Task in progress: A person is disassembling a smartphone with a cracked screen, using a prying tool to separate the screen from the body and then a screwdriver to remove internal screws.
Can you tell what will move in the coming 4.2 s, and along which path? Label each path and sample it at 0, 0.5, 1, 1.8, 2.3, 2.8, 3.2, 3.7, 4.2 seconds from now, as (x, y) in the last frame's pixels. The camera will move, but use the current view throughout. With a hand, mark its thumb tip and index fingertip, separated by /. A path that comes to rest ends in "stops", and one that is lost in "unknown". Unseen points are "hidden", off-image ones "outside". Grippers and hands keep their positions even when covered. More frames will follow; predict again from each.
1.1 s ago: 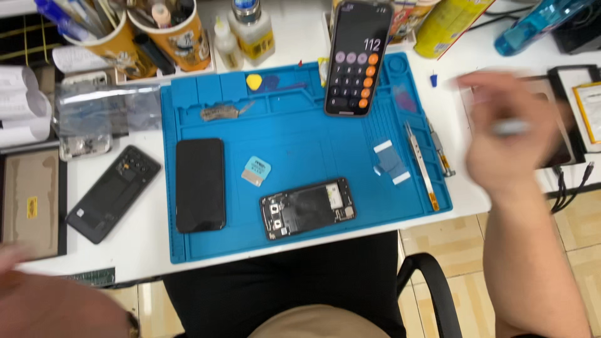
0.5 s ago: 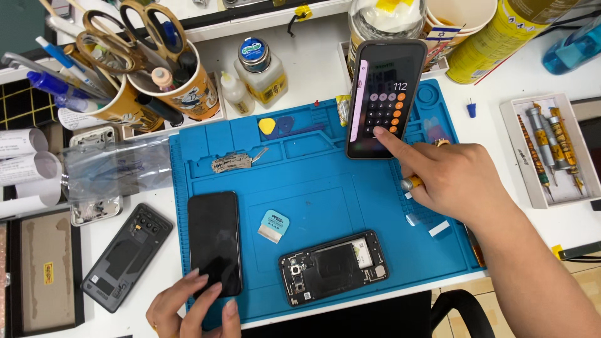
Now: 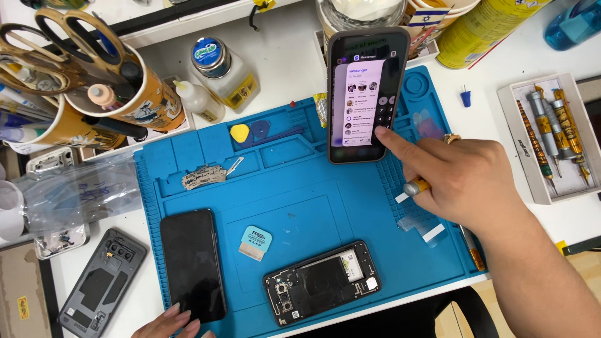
orange and silver screwdriver: (418, 187) (419, 182) (408, 190) (410, 169) (422, 172) (413, 168) (412, 174) (414, 157) (416, 171)
left hand: outside/(204, 324) (210, 331)/(198, 319) (209, 328)/(199, 321) (213, 321)/outside stops
right hand: (430, 164)/(382, 138) (428, 165)/(388, 129) (417, 175)/(371, 147) (406, 150)/(390, 109) (427, 148)/(396, 129) (420, 157)/(386, 112) (412, 154)/(385, 121) (401, 138)/(397, 91) (409, 151)/(386, 117)

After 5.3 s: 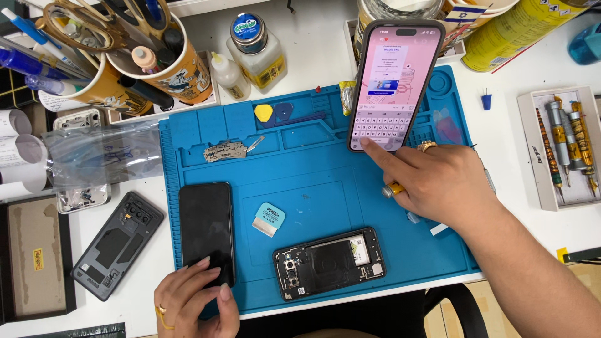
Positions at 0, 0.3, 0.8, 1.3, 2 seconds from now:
orange and silver screwdriver: (394, 190) (394, 185) (412, 180) (409, 174) (401, 178)
right hand: (397, 173)/(367, 152) (399, 168)/(366, 140) (412, 161)/(394, 138) (425, 159)/(389, 125) (409, 157)/(382, 123)

